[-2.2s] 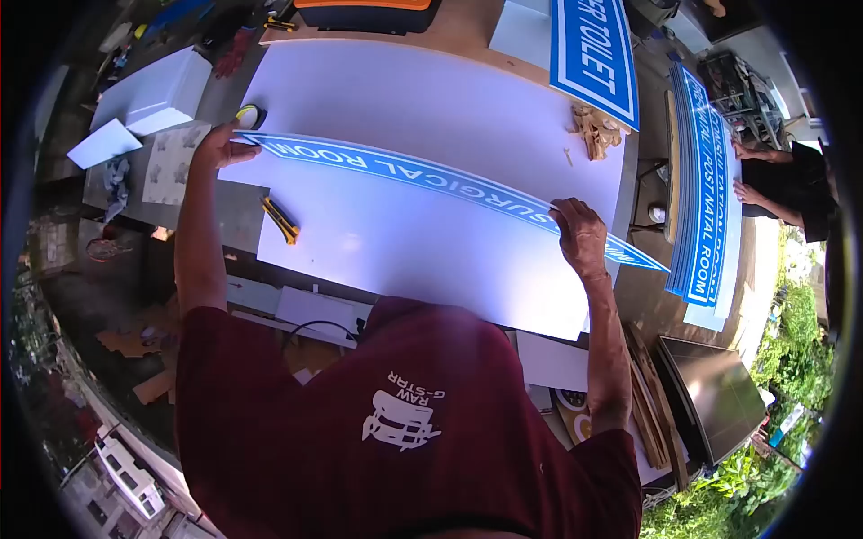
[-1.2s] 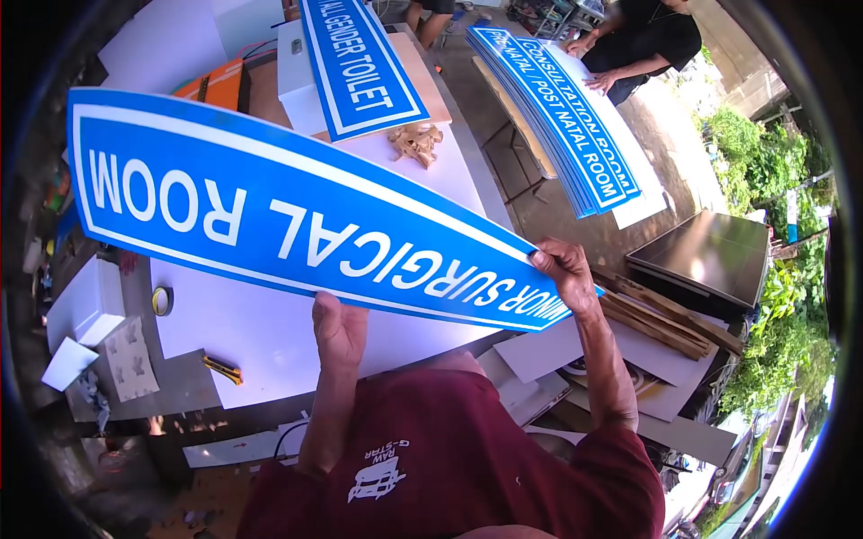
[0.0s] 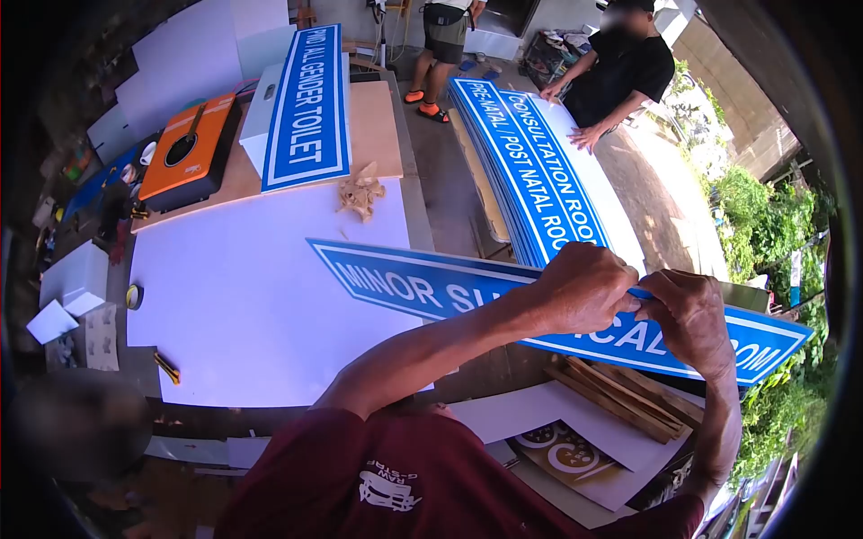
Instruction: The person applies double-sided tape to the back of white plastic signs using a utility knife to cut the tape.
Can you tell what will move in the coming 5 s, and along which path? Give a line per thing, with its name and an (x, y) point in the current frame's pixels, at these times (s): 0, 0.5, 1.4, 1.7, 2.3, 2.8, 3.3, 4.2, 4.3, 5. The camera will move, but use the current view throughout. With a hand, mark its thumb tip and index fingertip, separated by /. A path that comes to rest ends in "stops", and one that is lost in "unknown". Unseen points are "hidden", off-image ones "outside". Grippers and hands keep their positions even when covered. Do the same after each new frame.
blue Minor Surgical Room sign: (560, 317) (615, 290) (535, 162) (527, 164) (520, 163) (515, 154) stops
blue PWD / All Gender Toilet sign with white back: (309, 92) (309, 92) (309, 92) (309, 92) (309, 92) (309, 92) (305, 101) (373, 160) (379, 166) (348, 257)
left hand: (631, 305)/(616, 292) (574, 292)/(560, 269) (518, 140)/(515, 144) (511, 145)/(508, 149) (508, 154)/(497, 149) (305, 188)/(307, 194) (286, 163)/(290, 160) (308, 167)/(331, 171) (317, 156)/(336, 159) (313, 280)/(316, 270)
right hand: (643, 311)/(649, 293) (701, 278)/(700, 272) (566, 161)/(563, 169) (552, 168)/(551, 174) (547, 176)/(553, 174) (477, 150)/(471, 156) (339, 133)/(330, 138) (444, 204)/(434, 210) (455, 217)/(446, 220) (473, 302)/(469, 287)

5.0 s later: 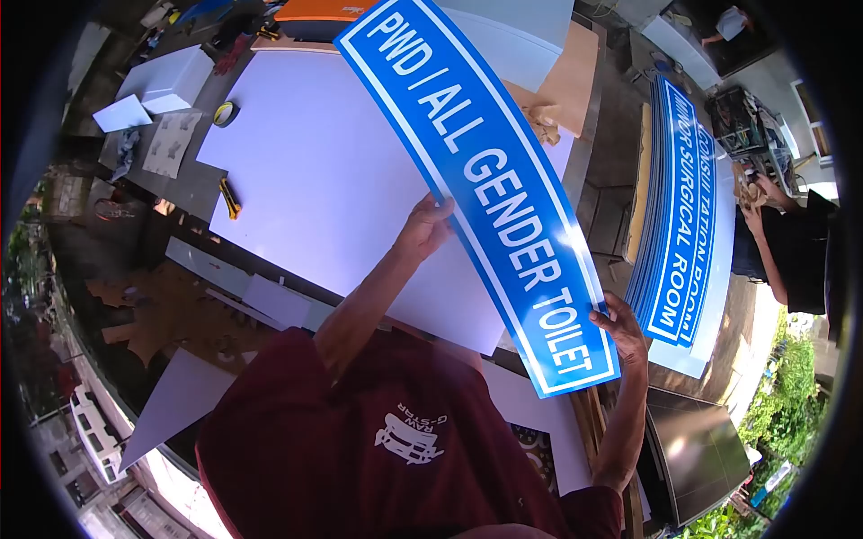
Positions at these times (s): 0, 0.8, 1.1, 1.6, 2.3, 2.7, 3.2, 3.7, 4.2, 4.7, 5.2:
blue PWD / All Gender Toilet sign with white back: (496, 189) (355, 195) (358, 191) (396, 178) (393, 227) stops
dark green tape roll with yellow core: (225, 113) (225, 113) (225, 113) (225, 113) (225, 113) (226, 113) (228, 126) (271, 153) (456, 225) (490, 239) (494, 230)
left hand: (453, 195)/(461, 186) (317, 163)/(336, 157) (310, 159)/(330, 151) (297, 147)/(324, 151) (266, 187)/(273, 200) (223, 129)/(219, 114) (212, 140)/(217, 130) (260, 168)/(271, 153) (470, 243)/(469, 238) (505, 252)/(501, 248) (507, 243)/(500, 236)
right hand: (587, 315)/(590, 296) (436, 312)/(421, 278) (435, 273)/(420, 247) (466, 264)/(453, 233) (424, 295)/(426, 274) (297, 232)/(291, 220) (237, 137)/(252, 134) (283, 172)/(289, 169) (498, 268)/(503, 270) (529, 276)/(533, 278) (533, 261)/(533, 264)

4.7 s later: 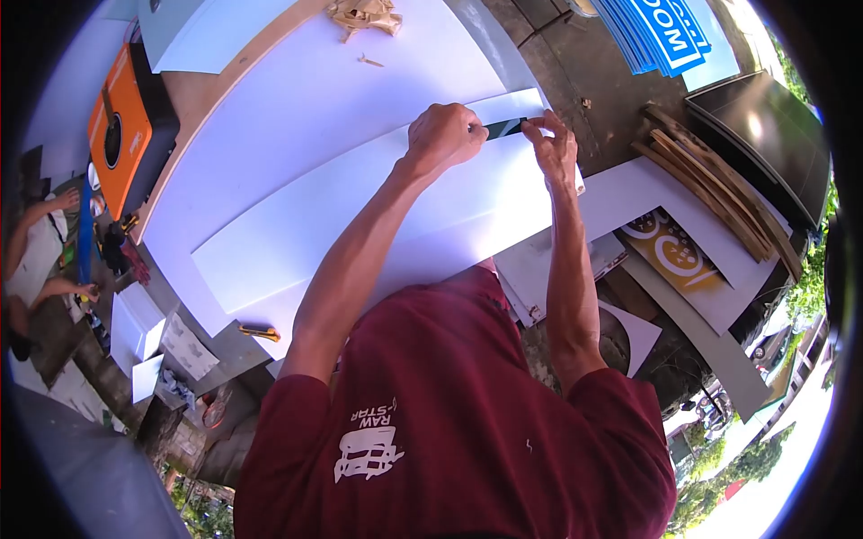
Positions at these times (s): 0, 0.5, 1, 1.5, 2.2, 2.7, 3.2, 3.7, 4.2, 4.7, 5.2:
dark green tape roll with yellow core: (456, 132) (453, 113) (458, 107) (454, 107) (454, 109) (435, 119) (442, 116) (430, 120) (446, 109) (455, 112) (456, 113)
yellow and black utility knife: (259, 331) (259, 331) (259, 331) (259, 331) (259, 331) (259, 331) (259, 331) (262, 331) (477, 264) (521, 133) (515, 131)
left hand: (481, 133)/(475, 131) (474, 121)/(461, 121) (473, 115)/(460, 115) (472, 116)/(459, 113) (471, 114)/(460, 112) (475, 112)/(461, 109) (483, 102)/(486, 109) (467, 116)/(464, 116) (459, 111)/(454, 122) (471, 112)/(461, 113) (471, 109)/(462, 110)
right hand: (526, 126)/(529, 120) (513, 107)/(516, 107) (510, 105)/(515, 105) (508, 106)/(513, 106) (505, 105)/(524, 109) (495, 121)/(522, 122) (274, 335)/(268, 322) (271, 323)/(261, 314) (485, 289)/(478, 268) (527, 153)/(535, 132) (519, 149)/(528, 132)

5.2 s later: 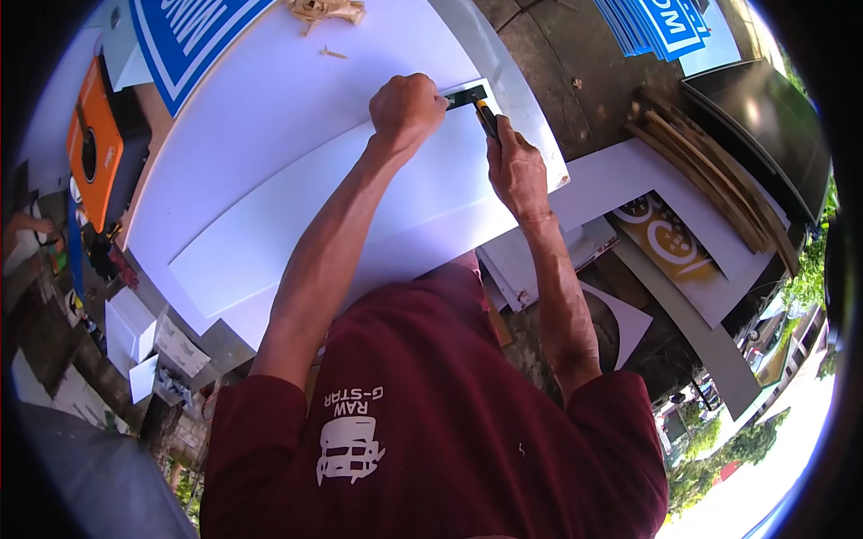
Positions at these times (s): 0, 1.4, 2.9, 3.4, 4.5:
dark green tape roll with yellow core: (418, 106) (452, 195) (449, 190) (449, 190) (387, 204)
yellow and black utility knife: (488, 121) (545, 185) (522, 167) (528, 183) (519, 170)
left hand: (439, 99)/(430, 100) (488, 191)/(476, 181) (464, 197)/(458, 195) (465, 198)/(459, 190) (415, 207)/(407, 200)
right hand: (492, 141)/(502, 122) (520, 183)/(523, 184) (496, 180)/(519, 182) (515, 196)/(533, 192) (491, 182)/(523, 180)

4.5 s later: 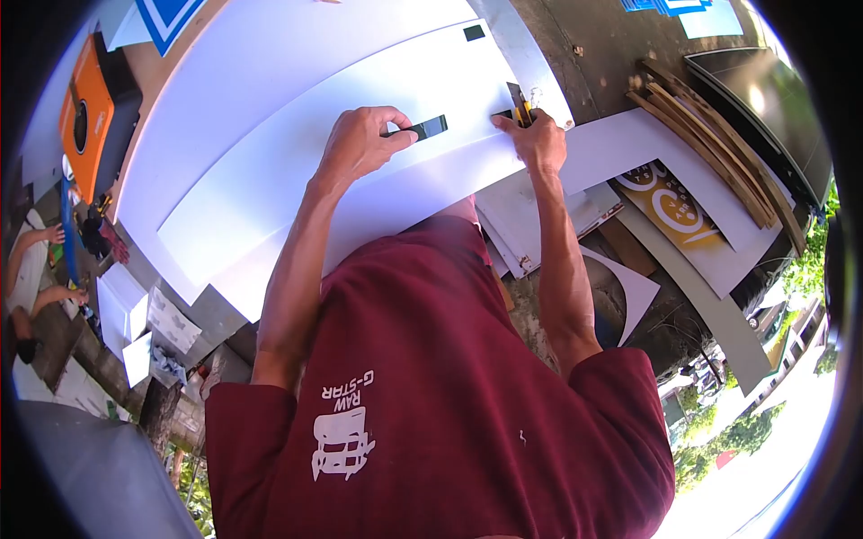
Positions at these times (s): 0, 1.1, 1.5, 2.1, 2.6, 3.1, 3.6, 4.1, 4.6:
dark green tape roll with yellow core: (382, 136) (285, 158) (287, 115) (288, 112) (279, 118) (282, 117) (278, 117) (278, 116) (241, 156)
yellow and black utility knife: (522, 112) (368, 117) (367, 70) (359, 67) (343, 73) (341, 75) (338, 79) (329, 111) (363, 145)
left hand: (412, 138)/(404, 133) (298, 150)/(299, 138) (293, 113)/(294, 115) (291, 110)/(290, 114) (287, 114)/(285, 114) (289, 113)/(287, 114) (290, 113)/(285, 113) (288, 113)/(286, 113) (257, 143)/(258, 142)
right hand: (493, 121)/(527, 123) (337, 122)/(347, 122) (344, 84)/(362, 84) (342, 83)/(363, 82) (326, 88)/(349, 84) (328, 92)/(350, 83) (323, 99)/(358, 78) (322, 122)/(344, 120) (333, 147)/(347, 149)

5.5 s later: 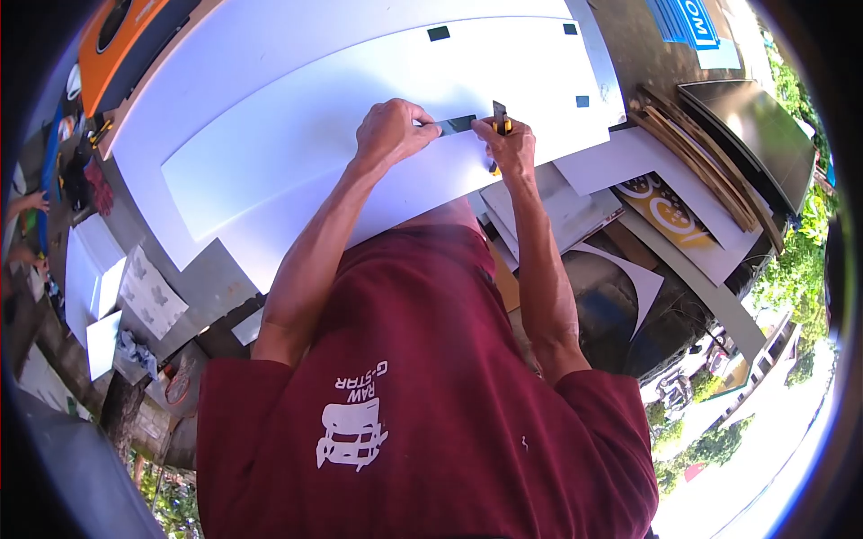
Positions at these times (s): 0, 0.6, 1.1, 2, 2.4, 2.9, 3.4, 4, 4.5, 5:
dark green tape roll with yellow core: (409, 132) (416, 124) (416, 125) (416, 124) (416, 124) (363, 166) (298, 197) (243, 211) (224, 150) (230, 118)
yellow and black utility knife: (500, 131) (491, 113) (491, 109) (481, 135) (470, 134) (466, 161) (418, 172) (308, 201) (294, 110) (283, 80)
left hand: (436, 131)/(428, 128) (433, 124)/(424, 123) (429, 127)/(424, 126) (433, 125)/(424, 122) (433, 125)/(425, 125) (395, 162)/(388, 158) (325, 188)/(322, 182) (267, 206)/(269, 199) (236, 140)/(238, 140) (239, 111)/(236, 112)
right hand: (475, 125)/(480, 131) (472, 119)/(484, 123) (470, 121)/(491, 124) (473, 140)/(486, 143) (469, 146)/(479, 147) (434, 148)/(439, 154) (389, 154)/(398, 156) (281, 202)/(289, 201) (270, 116)/(280, 119) (270, 94)/(285, 90)

